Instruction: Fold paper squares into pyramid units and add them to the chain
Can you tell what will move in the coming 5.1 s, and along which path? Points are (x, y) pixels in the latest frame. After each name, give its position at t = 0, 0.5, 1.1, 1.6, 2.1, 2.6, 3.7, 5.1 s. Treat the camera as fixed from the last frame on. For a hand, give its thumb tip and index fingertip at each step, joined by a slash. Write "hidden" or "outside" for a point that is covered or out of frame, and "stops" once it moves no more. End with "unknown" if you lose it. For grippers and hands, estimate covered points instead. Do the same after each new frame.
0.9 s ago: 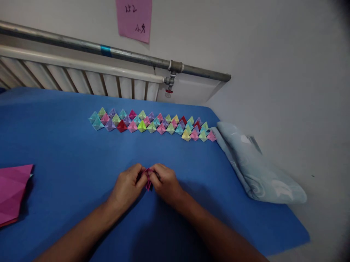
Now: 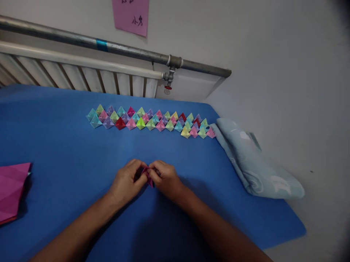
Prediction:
magenta origami pyramid unit: (148, 175) (145, 167) (149, 167) (149, 176) (149, 174) (147, 177) stops
left hand: (147, 171)/(147, 172) (140, 163)/(138, 162) (148, 169)/(145, 165) (145, 173)/(149, 170) (145, 169)/(148, 171) (143, 170)/(146, 176) (145, 168)/(147, 167) (134, 172)/(137, 171)
right hand: (149, 170)/(148, 174) (144, 175)/(148, 165) (155, 166)/(151, 165) (153, 174)/(147, 167) (153, 169)/(151, 175) (151, 171)/(148, 176) (150, 167)/(150, 173) (159, 170)/(155, 173)

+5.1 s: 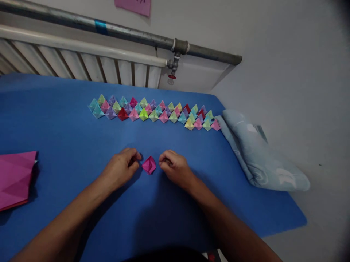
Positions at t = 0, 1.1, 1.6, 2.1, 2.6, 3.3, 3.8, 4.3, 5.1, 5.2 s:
magenta origami pyramid unit: (149, 165) (150, 164) (150, 166) (150, 166) (151, 165) (152, 164) (150, 165) (180, 129) (180, 124) (180, 124)
left hand: (138, 162)/(141, 162) (140, 171)/(146, 172) (144, 174)/(148, 174) (142, 173)/(147, 175) (148, 163)/(144, 164) (150, 161)/(147, 166) (144, 157)/(144, 155) stops
right hand: (162, 161)/(158, 164) (159, 172)/(149, 170) (156, 173)/(152, 172) (155, 173)/(151, 172) (154, 162)/(153, 162) (155, 162)/(154, 160) (153, 175)/(155, 177) (183, 133)/(180, 136) (185, 125)/(181, 127) (185, 125)/(181, 127)

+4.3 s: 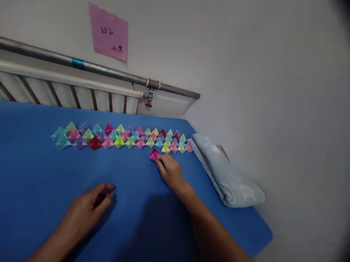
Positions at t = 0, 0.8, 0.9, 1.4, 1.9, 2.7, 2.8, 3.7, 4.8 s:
right hand: (158, 160)/(155, 163) (160, 151)/(156, 153) (160, 151)/(157, 152) (132, 187)/(133, 189) (173, 158)/(170, 158) (169, 154)/(167, 154) (169, 154)/(167, 153) (156, 167)/(152, 169) (157, 155)/(154, 157)

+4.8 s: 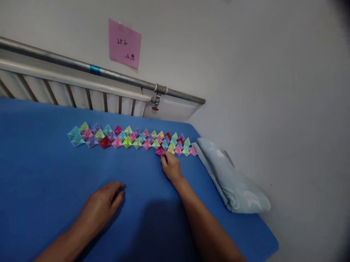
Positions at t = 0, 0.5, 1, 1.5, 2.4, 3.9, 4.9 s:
magenta origami pyramid unit: (160, 151) (122, 200) (120, 199) (121, 199) (122, 199) (128, 191) (163, 151)
left hand: (122, 191)/(125, 190) (120, 191)/(121, 190) (104, 203)/(113, 205) (104, 209)/(120, 201) (104, 213)/(119, 202) (111, 194)/(115, 192) (112, 199)/(117, 196)
right hand: (163, 157)/(160, 159) (128, 198)/(125, 197) (133, 199)/(122, 202) (132, 200)/(122, 203) (131, 198)/(124, 202) (130, 202)/(128, 204) (167, 154)/(163, 154)

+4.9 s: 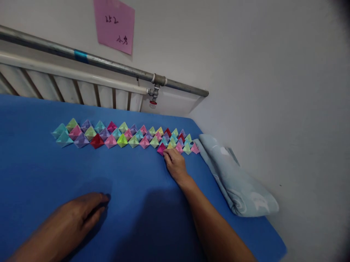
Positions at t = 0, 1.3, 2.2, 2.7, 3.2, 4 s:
left hand: (104, 207)/(110, 202) (104, 206)/(111, 201) (103, 206)/(112, 202) (103, 207)/(111, 203) (104, 206)/(110, 202) (95, 204)/(104, 201)
right hand: (165, 152)/(161, 153) (162, 161)/(160, 158) (161, 161)/(158, 159) (170, 161)/(168, 161) (170, 159)/(168, 156) (151, 208)/(148, 201)

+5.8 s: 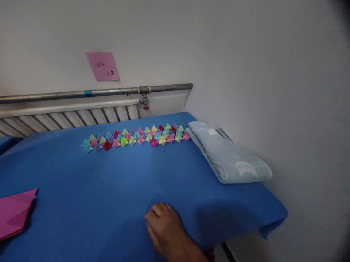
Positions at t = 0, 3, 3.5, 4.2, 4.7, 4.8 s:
right hand: (152, 222)/(149, 226) (111, 215)/(110, 220) (102, 218)/(107, 217) (104, 217)/(108, 218) (108, 218)/(109, 221) (107, 219)/(107, 223)

